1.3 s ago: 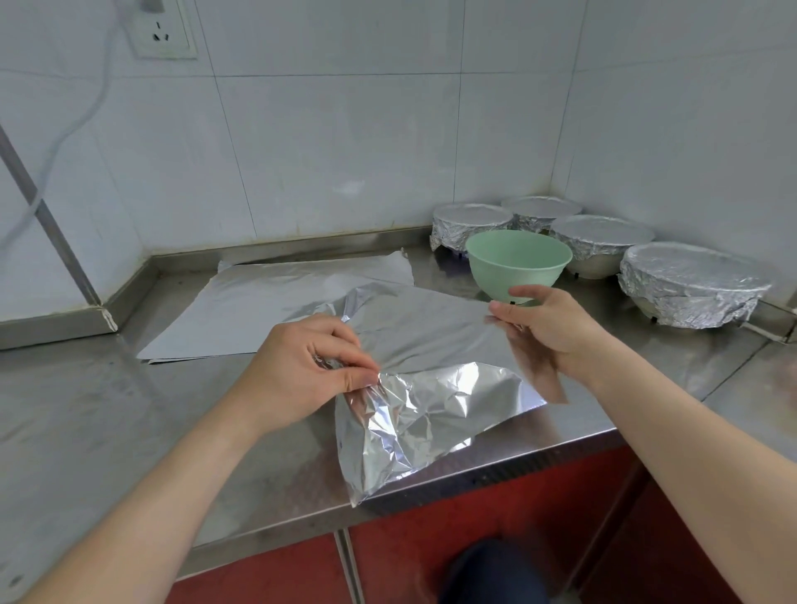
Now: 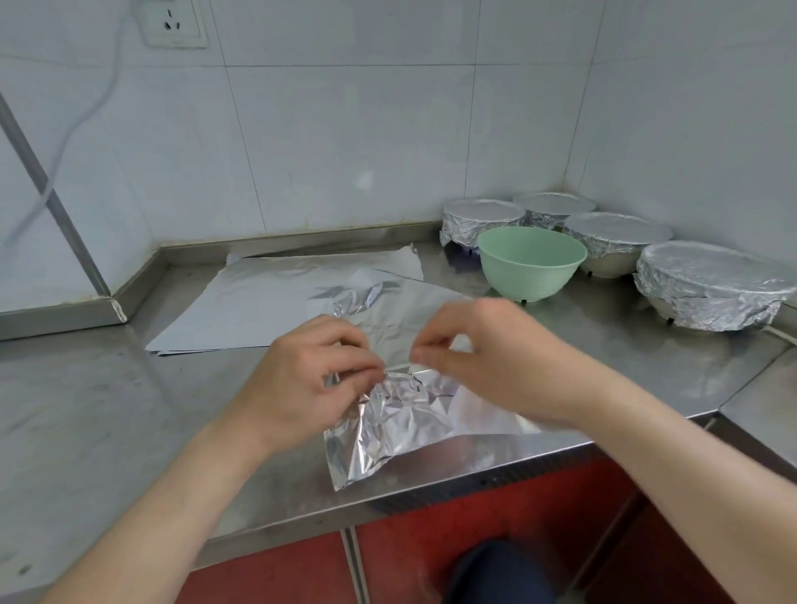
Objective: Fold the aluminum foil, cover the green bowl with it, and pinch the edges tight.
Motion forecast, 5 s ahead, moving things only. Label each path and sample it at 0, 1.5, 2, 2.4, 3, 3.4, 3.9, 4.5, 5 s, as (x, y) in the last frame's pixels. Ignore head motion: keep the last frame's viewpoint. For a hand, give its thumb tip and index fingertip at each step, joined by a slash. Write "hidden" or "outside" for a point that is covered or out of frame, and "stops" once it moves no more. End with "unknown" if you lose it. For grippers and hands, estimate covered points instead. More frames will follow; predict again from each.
bowl covered with aluminum foil sheet: (405, 355) (414, 355) (411, 344) (414, 340) (419, 344) (414, 341) (419, 345) (424, 347) (429, 347)
left hand: (384, 369)/(384, 365) (414, 379)/(423, 365) (428, 373)/(419, 370) (399, 355)/(403, 365) (423, 378)/(422, 369) (409, 365)/(407, 369) (404, 372)/(402, 357) (416, 372)/(414, 355) (416, 375)/(420, 364)
right hand: (410, 352)/(410, 362) (424, 361)/(421, 363) (422, 376)/(426, 375) (441, 386)/(434, 380) (421, 379)/(421, 373) (426, 383)/(431, 385) (429, 363)/(421, 358) (452, 423)/(427, 342) (502, 381)/(481, 381)

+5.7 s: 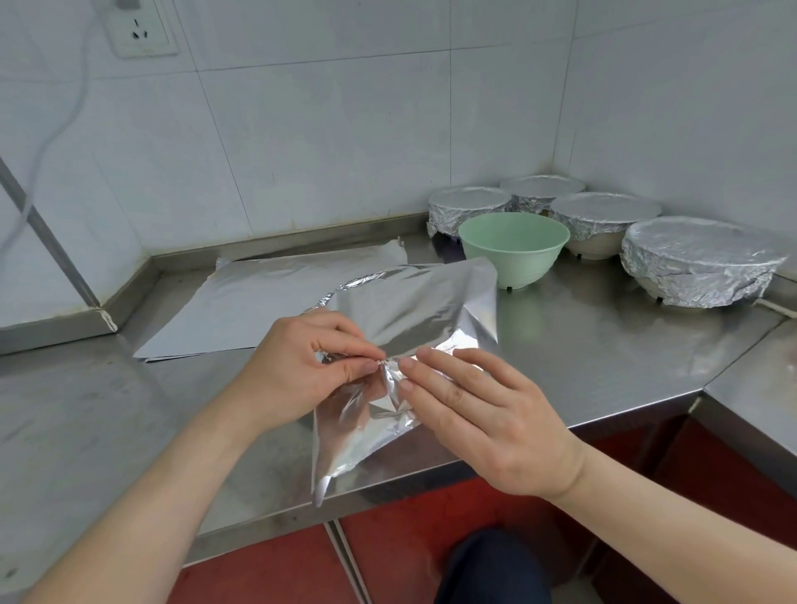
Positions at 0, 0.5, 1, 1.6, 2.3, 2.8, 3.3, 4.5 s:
bowl covered with aluminum foil sheet: (396, 339) (390, 333) (393, 340) (394, 341) (411, 334) (407, 336) (409, 332) (421, 336)
left hand: (380, 364)/(388, 354) (393, 369)/(395, 359) (373, 360)/(376, 359) (387, 380)/(390, 369) (373, 365)/(375, 356) (392, 377)/(394, 360) (386, 361)/(392, 363) (435, 351)/(429, 349)
right hand: (427, 404)/(402, 371) (395, 371)/(392, 363) (391, 377)/(397, 377) (388, 385)/(383, 374) (379, 369)/(398, 378) (399, 369)/(399, 373) (406, 380)/(417, 384) (428, 364)/(422, 360)

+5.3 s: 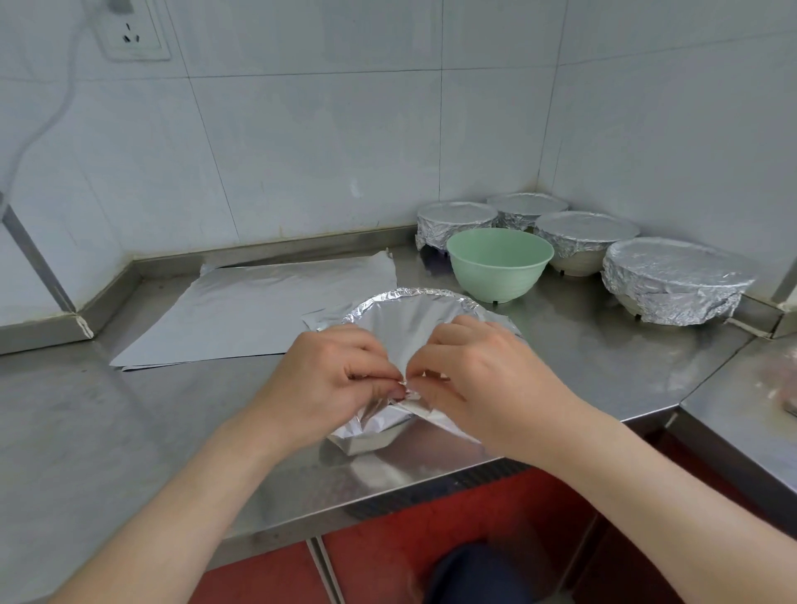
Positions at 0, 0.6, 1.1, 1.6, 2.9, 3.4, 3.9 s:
left hand: (409, 387)/(404, 384) (418, 389)/(421, 378) (403, 378)/(409, 367) (396, 378)/(403, 364) (417, 373)/(414, 364) (404, 371)/(403, 365) (404, 369)/(405, 366)
right hand: (409, 381)/(417, 388) (419, 385)/(410, 380) (472, 350)/(499, 291) (490, 425)/(510, 325) (419, 383)/(418, 372) (413, 372)/(417, 372) (418, 368)/(424, 370)

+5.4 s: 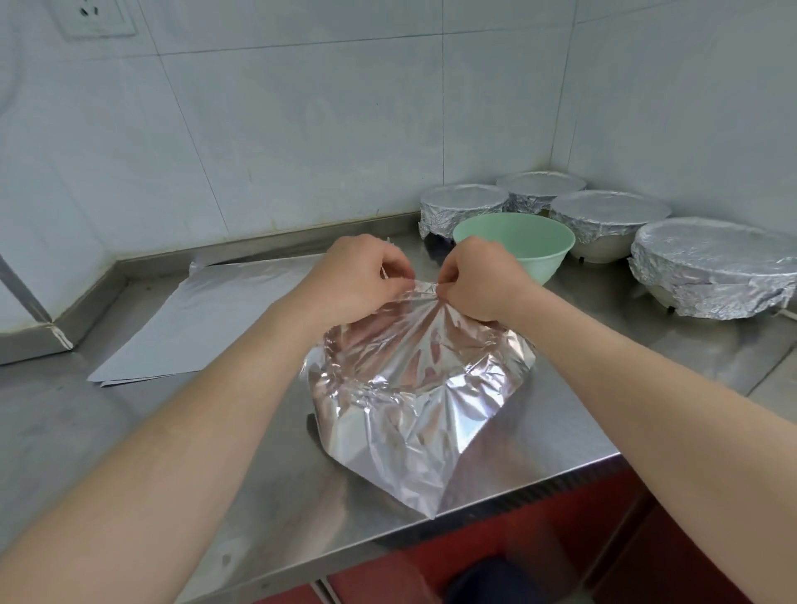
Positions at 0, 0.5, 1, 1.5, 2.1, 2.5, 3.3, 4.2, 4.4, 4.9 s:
bowl covered with aluminum foil sheet: (413, 364) (405, 360) (418, 352) (422, 347) (427, 346) (427, 341) (427, 345) (440, 342) stops
left hand: (415, 282)/(416, 279) (361, 390)/(369, 367) (366, 372)/(376, 369) (377, 375)/(393, 369) (416, 390)/(414, 361) (402, 380)/(406, 366) (375, 287)/(376, 301) (439, 367)/(429, 367) (455, 376)/(450, 356) (455, 371)/(445, 370)
right hand: (442, 283)/(438, 288) (401, 360)/(404, 355) (403, 394)/(404, 387) (419, 380)/(414, 381) (406, 385)/(408, 370) (418, 377)/(418, 373) (496, 311)/(487, 299) (455, 380)/(455, 369) (471, 362)/(461, 346) (473, 373)/(472, 366)

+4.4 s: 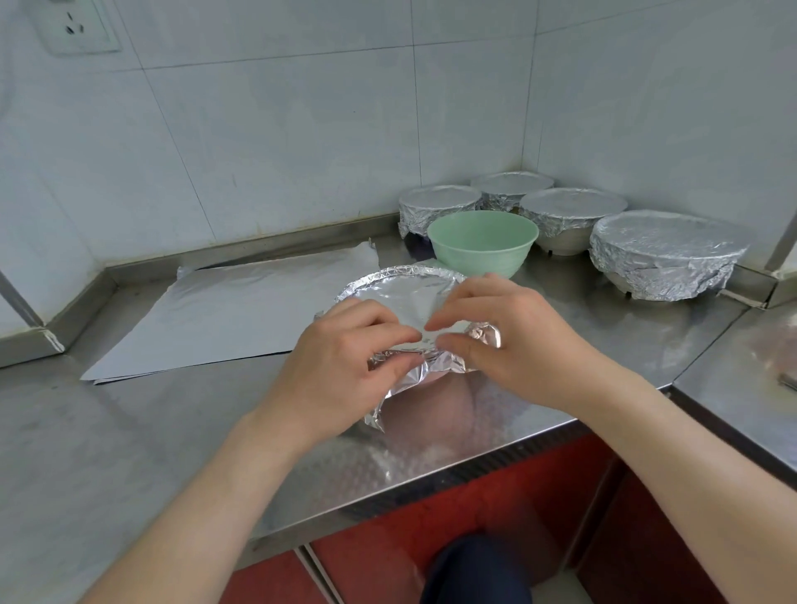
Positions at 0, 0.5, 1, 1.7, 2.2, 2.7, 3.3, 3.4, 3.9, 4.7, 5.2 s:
bowl covered with aluminum foil sheet: (408, 324) (407, 323) (410, 333) (427, 331) (433, 331) (436, 328) (436, 345) (437, 344) (431, 351) (438, 354) (431, 355)
left hand: (420, 352)/(418, 337) (422, 349)/(415, 350) (411, 362)/(411, 349) (504, 343)/(492, 327) (488, 348)/(496, 330) (494, 346)/(504, 333) (531, 326)/(538, 303) (524, 315)/(527, 293) (525, 283)/(529, 287) (508, 310)/(529, 311) (471, 282)/(479, 281)
right hand: (435, 340)/(427, 327) (440, 352)/(439, 346) (456, 353)/(446, 340) (502, 332)/(493, 313) (512, 374)/(507, 340) (510, 335)/(512, 322) (533, 317)/(536, 297) (536, 315)/(538, 296) (520, 299)/(488, 304) (513, 309)/(530, 344) (495, 295)/(512, 306)

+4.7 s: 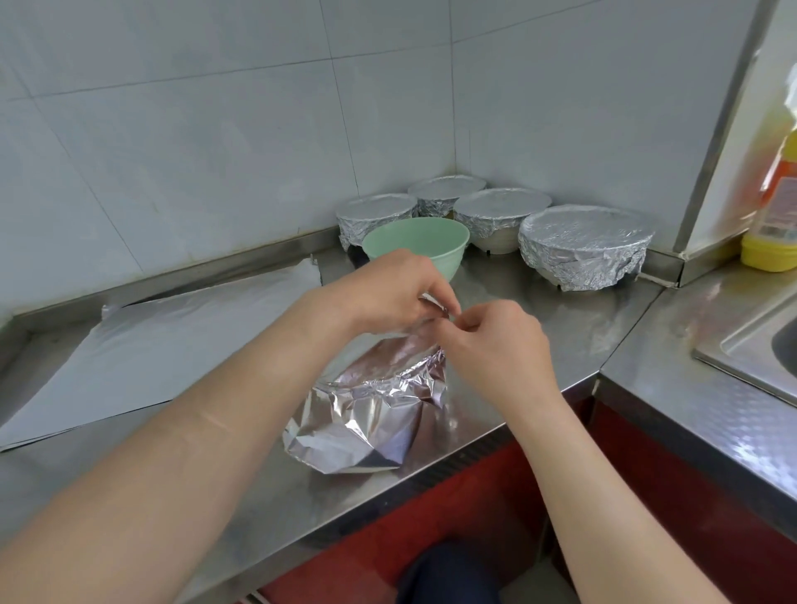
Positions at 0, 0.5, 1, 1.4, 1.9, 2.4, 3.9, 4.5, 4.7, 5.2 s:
bowl covered with aluminum foil sheet: (371, 371) (367, 371) (370, 378) (372, 377) (370, 371) (372, 368) (352, 382) stops
left hand: (437, 317)/(458, 316) (401, 293)/(410, 290) (383, 300)/(390, 297) (383, 295)/(396, 294) (381, 289)/(386, 294) (411, 298)/(424, 297) (464, 367)/(442, 340) (439, 353)/(427, 332) (352, 317)/(335, 291) (352, 326)/(334, 307)
right hand: (438, 317)/(459, 350) (424, 304)/(441, 313) (399, 298)/(418, 311) (394, 293)/(406, 310) (427, 302)/(459, 320) (424, 302)/(436, 330) (445, 362)/(420, 332) (462, 317)/(419, 332) (439, 293)/(427, 305) (408, 303)/(417, 302)

